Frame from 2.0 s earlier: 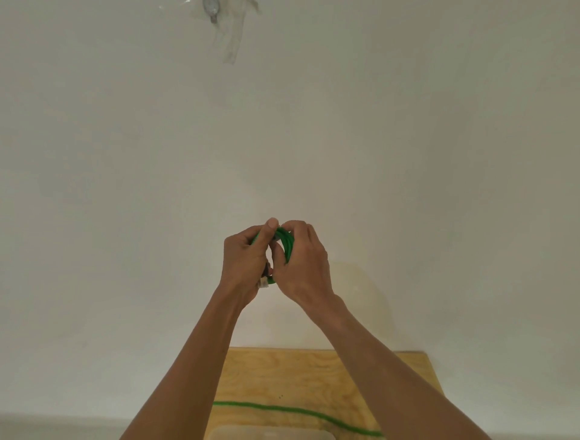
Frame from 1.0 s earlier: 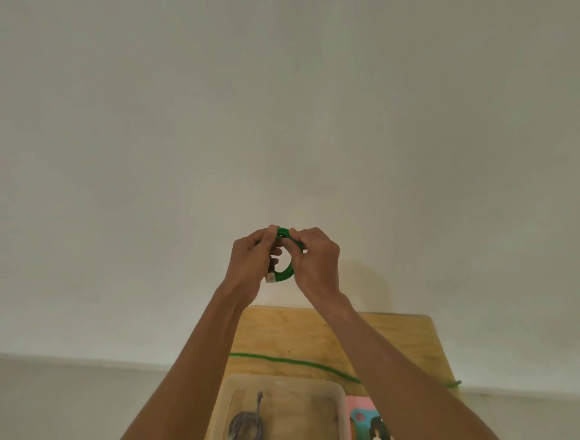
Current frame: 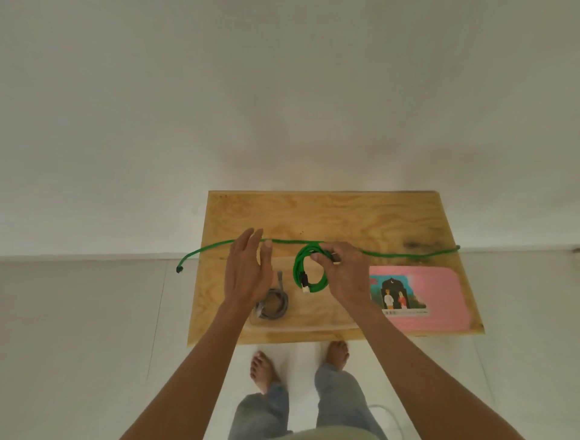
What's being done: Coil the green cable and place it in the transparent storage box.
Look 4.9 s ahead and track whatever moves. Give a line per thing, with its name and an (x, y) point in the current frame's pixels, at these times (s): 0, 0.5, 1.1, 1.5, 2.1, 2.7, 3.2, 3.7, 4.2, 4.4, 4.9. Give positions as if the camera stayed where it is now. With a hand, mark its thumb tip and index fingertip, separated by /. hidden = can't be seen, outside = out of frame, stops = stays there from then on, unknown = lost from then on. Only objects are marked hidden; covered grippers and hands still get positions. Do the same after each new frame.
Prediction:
green cable: (311, 268) (305, 301) (295, 304) stops
green cable: (313, 242) (313, 242) (313, 242) (313, 242) (313, 242) (326, 245) (303, 140) (279, 112) (303, 73) (330, 80) (383, 83)
left hand: (267, 242)/(261, 233) (268, 273)/(256, 256) (266, 273)/(255, 256) (265, 266)/(253, 249) (303, 224)/(302, 218) (309, 232)/(307, 231) (293, 154)/(284, 169) (228, 114)/(250, 125) (353, 122)/(370, 149) (412, 143)/(409, 169) outside
right hand: (315, 254)/(319, 248) (305, 288)/(306, 283) (301, 291)/(300, 286) (309, 271)/(310, 264) (360, 221)/(356, 218) (363, 244)/(354, 238) (325, 138)/(322, 137) (280, 179)/(275, 160) (352, 124)/(348, 124) (400, 104)/(404, 78) (498, 115)/(477, 81)

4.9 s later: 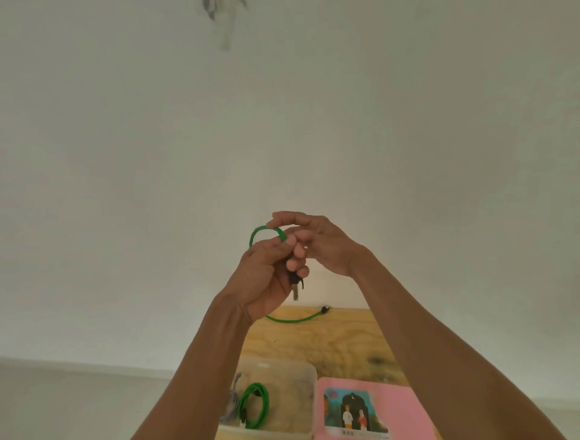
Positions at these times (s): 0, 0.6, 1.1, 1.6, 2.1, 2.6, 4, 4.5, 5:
green cable: (263, 230) (241, 230) (245, 226) (245, 185) (256, 218) (261, 178) (261, 232) (264, 221) (260, 216)
left hand: (296, 239)/(310, 241) (232, 170)/(248, 170) (244, 195)/(265, 230) (246, 162)/(259, 163) (256, 177)/(279, 222) (269, 161)/(279, 167) (267, 196)/(275, 240) (269, 177)/(264, 223) (241, 172)/(247, 214)
right hand: (291, 242)/(272, 229) (247, 243)/(241, 240) (246, 196)/(252, 184) (257, 221)/(248, 220) (259, 192)/(263, 183) (274, 220)/(263, 222) (273, 217)/(279, 209) (266, 200)/(276, 203) (269, 189)/(263, 194)

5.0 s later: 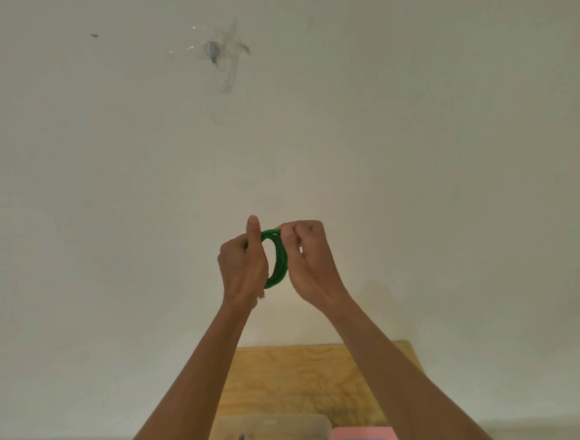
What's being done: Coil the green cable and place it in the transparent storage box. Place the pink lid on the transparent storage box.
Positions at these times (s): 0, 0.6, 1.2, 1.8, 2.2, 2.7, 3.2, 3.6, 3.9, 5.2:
green cable: (274, 259) (263, 263) (268, 272) (259, 293) (263, 301) (267, 326) (286, 390) outside outside outside
left hand: (253, 213)/(259, 257) (261, 226)/(255, 260) (280, 254)/(273, 262) (269, 274)/(265, 282) (267, 278)/(262, 293) (257, 293)/(261, 322) (248, 359)/(251, 374) (236, 433)/(224, 411) outside/(222, 418) (377, 432)/(357, 411)
right hand: (283, 230)/(275, 235) (260, 254)/(268, 259) (275, 267)/(273, 267) (282, 264)/(278, 275) (269, 297)/(265, 273) (273, 314)/(274, 301) (293, 378)/(293, 365) outside/(302, 431) outside/(305, 438) (439, 433)/(441, 417)

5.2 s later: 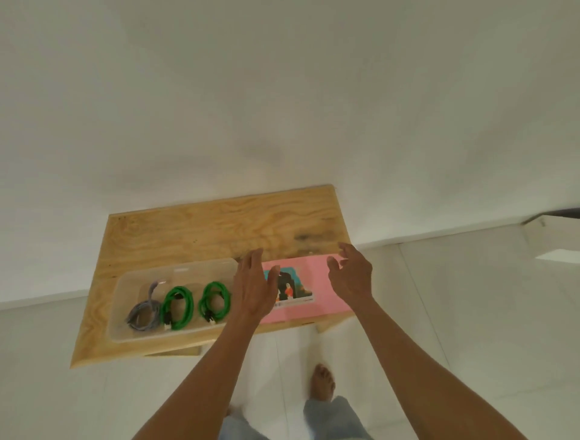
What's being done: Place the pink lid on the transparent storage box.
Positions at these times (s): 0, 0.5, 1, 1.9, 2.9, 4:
pink lid with picture: (304, 287) (305, 276) (324, 257) (158, 293) (172, 301) (175, 231)
transparent storage box: (176, 299) (176, 299) (176, 299) (176, 299) hidden (183, 246)
left hand: (275, 266)/(260, 252) (296, 281)/(272, 268) (312, 258)/(276, 239) (149, 293)/(107, 276) (164, 304)/(122, 278) (164, 234)/(139, 220)
right hand: (332, 259)/(338, 246) (330, 278)/(343, 258) (347, 256)/(366, 239) (191, 286)/(219, 257) (202, 297)/(225, 269) (205, 226)/(224, 209)

